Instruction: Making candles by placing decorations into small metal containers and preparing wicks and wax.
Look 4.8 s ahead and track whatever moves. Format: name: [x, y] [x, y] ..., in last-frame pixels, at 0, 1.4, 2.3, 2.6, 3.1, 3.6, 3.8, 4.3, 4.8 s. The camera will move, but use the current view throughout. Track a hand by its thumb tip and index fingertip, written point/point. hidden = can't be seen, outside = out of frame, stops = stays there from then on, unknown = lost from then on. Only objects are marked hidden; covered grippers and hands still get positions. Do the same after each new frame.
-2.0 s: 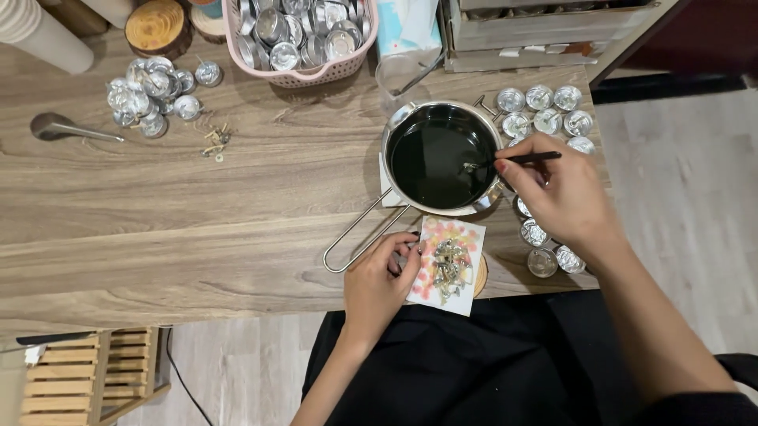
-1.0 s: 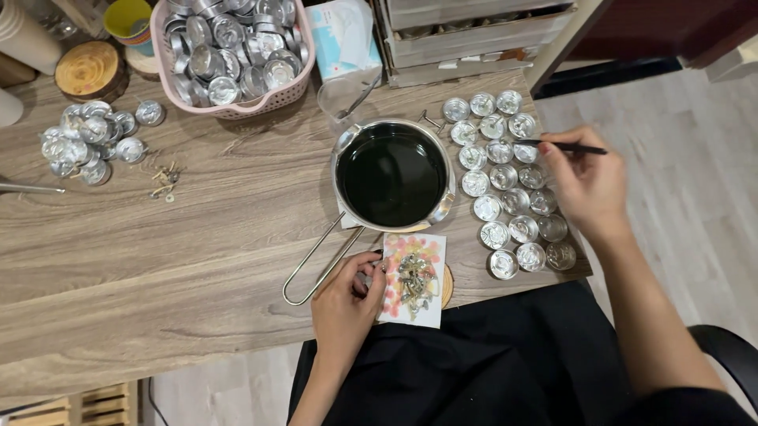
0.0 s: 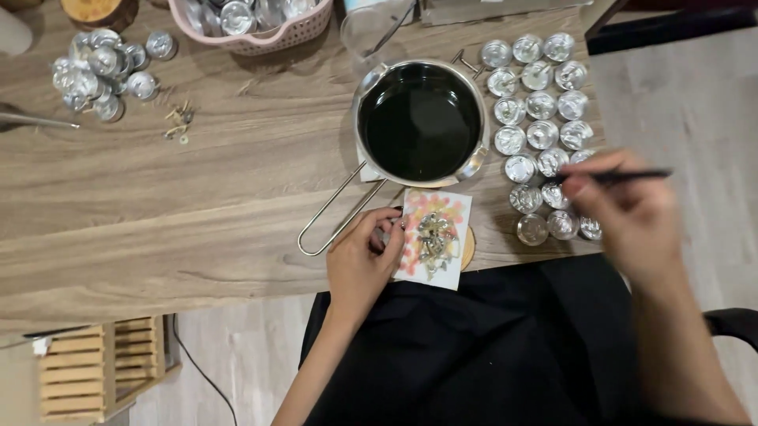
black tweezers: [606, 176] [525, 209] [494, 263] [550, 222] [523, 113] [581, 94] [663, 80] [646, 121] [653, 133]
short wick with metal tab: hidden hidden [447, 245] [457, 225] [458, 129] [498, 102] [572, 79] [579, 113] [571, 112]
right hand: [573, 187]/[574, 174] [509, 220]/[509, 212] [482, 275]/[477, 261] [532, 234]/[527, 224] [503, 120]/[503, 115] [566, 96]/[562, 93] [650, 80]/[646, 80] [634, 116]/[635, 115] [640, 131]/[646, 126]

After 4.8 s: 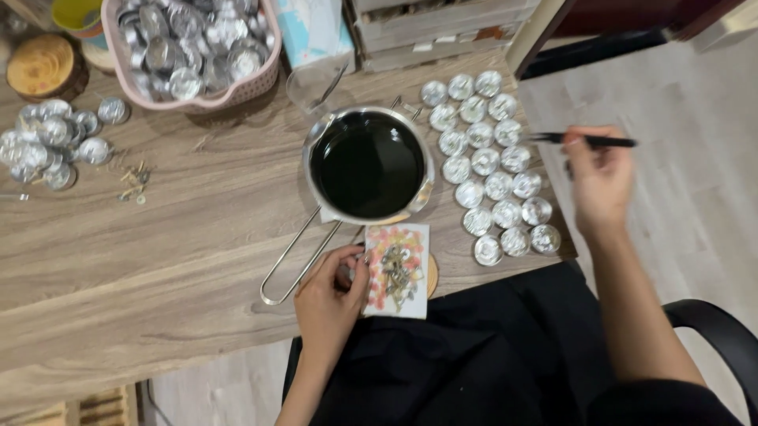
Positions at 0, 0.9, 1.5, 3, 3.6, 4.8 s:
black tweezers: [582, 140] [467, 236] [451, 158] [511, 175] [456, 244] [452, 296]
short wick with metal tab: hidden [407, 249] [395, 167] [460, 170] [449, 166] [449, 166]
right hand: [571, 139]/[575, 133] [454, 243]/[452, 238] [435, 162]/[437, 156] [495, 175]/[498, 168] [444, 252]/[440, 241] [440, 306]/[438, 292]

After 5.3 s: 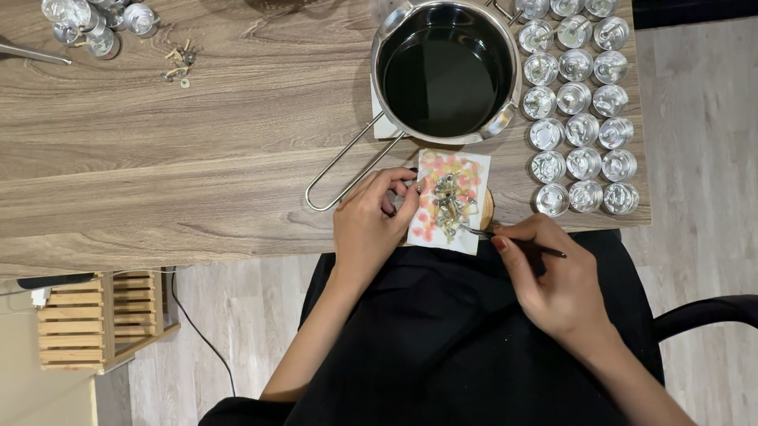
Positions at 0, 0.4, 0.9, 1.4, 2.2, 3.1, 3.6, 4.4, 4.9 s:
black tweezers: [516, 241] [535, 240] [555, 230] [555, 198] [600, 135] [627, 64] [679, 104] [707, 117] [536, 198]
short wick with metal tab: hidden [468, 213] [475, 198] [472, 189] [489, 119] [516, 66] [587, 94] [576, 93] [576, 93]
right hand: [501, 243]/[502, 235] [516, 235]/[517, 228] [536, 224]/[539, 218] [536, 196]/[540, 192] [581, 129]/[583, 117] [621, 55]/[612, 54] [669, 97]/[663, 98] [684, 111]/[684, 110] [520, 202]/[524, 193]

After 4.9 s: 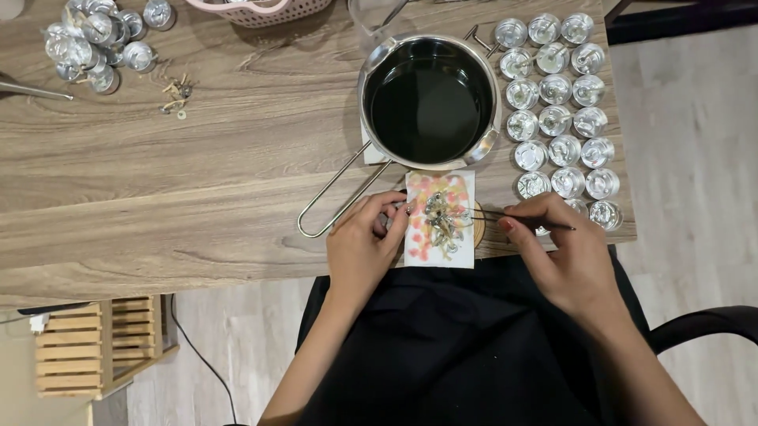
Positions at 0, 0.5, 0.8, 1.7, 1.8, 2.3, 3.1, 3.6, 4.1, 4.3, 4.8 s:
black tweezers: [523, 221] [531, 216] [565, 126] [566, 95] [607, 90] [673, 140] [670, 142] [528, 212] [521, 235] [518, 247] [523, 235]
short wick with metal tab: [456, 214] [459, 214] [481, 121] [482, 100] [520, 93] [599, 125] [590, 123] stops
right hand: [509, 225]/[512, 217] [516, 220]/[518, 218] [552, 125]/[558, 124] [547, 96]/[554, 97] [586, 91]/[591, 93] [661, 131]/[667, 141] [656, 135]/[662, 136] [515, 220]/[517, 208] [510, 231]/[514, 228] [504, 247]/[506, 242] [512, 238]/[512, 240]

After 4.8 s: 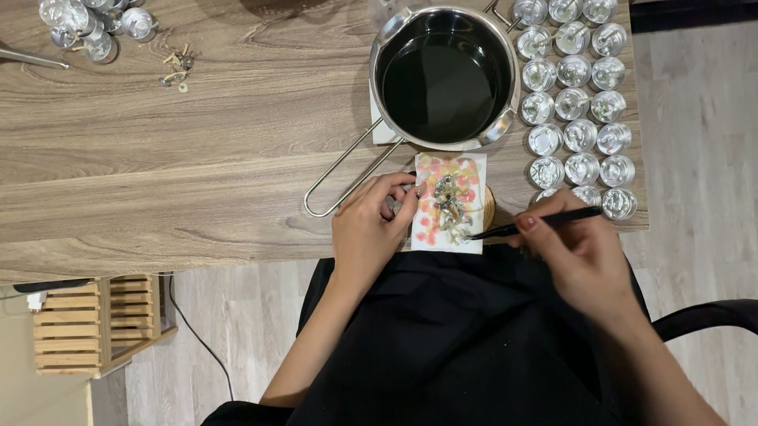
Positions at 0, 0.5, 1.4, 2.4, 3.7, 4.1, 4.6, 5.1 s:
black tweezers: [535, 224] [544, 180] [560, 176] [592, 27] [652, 126] [549, 177] [517, 197] [555, 173]
short wick with metal tab: [461, 235] [474, 185] [477, 194] [487, 80] [543, 136] stops
right hand: [523, 226]/[523, 228] [539, 175]/[543, 179] [543, 177]/[542, 181] [561, 32]/[570, 49] [632, 117]/[640, 129] [538, 178]/[540, 182] [505, 195]/[507, 198] [543, 168]/[545, 179]

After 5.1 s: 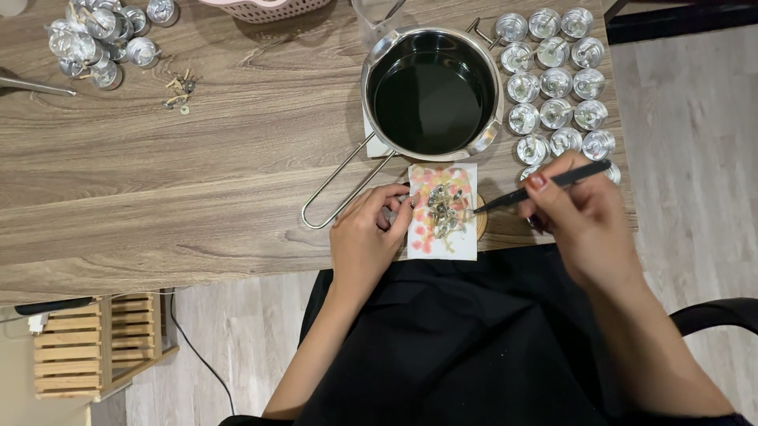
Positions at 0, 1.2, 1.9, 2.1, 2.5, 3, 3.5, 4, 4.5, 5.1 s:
black tweezers: [542, 187] [508, 226] [510, 232] [510, 233] [510, 232] [585, 126] [504, 106] [671, 121] [621, 168] [657, 168]
short wick with metal tab: hidden [457, 206] [457, 206] [457, 206] [459, 209] [484, 119] [453, 111] [569, 102] [570, 149] [569, 146]
right hand: [531, 183]/[534, 193] [494, 241]/[494, 227] [495, 246]/[498, 229] [498, 246]/[502, 229] [505, 256]/[497, 241] [577, 118]/[585, 115] [491, 111]/[499, 106] [637, 118]/[646, 122] [607, 159]/[614, 164] [634, 153]/[642, 169]

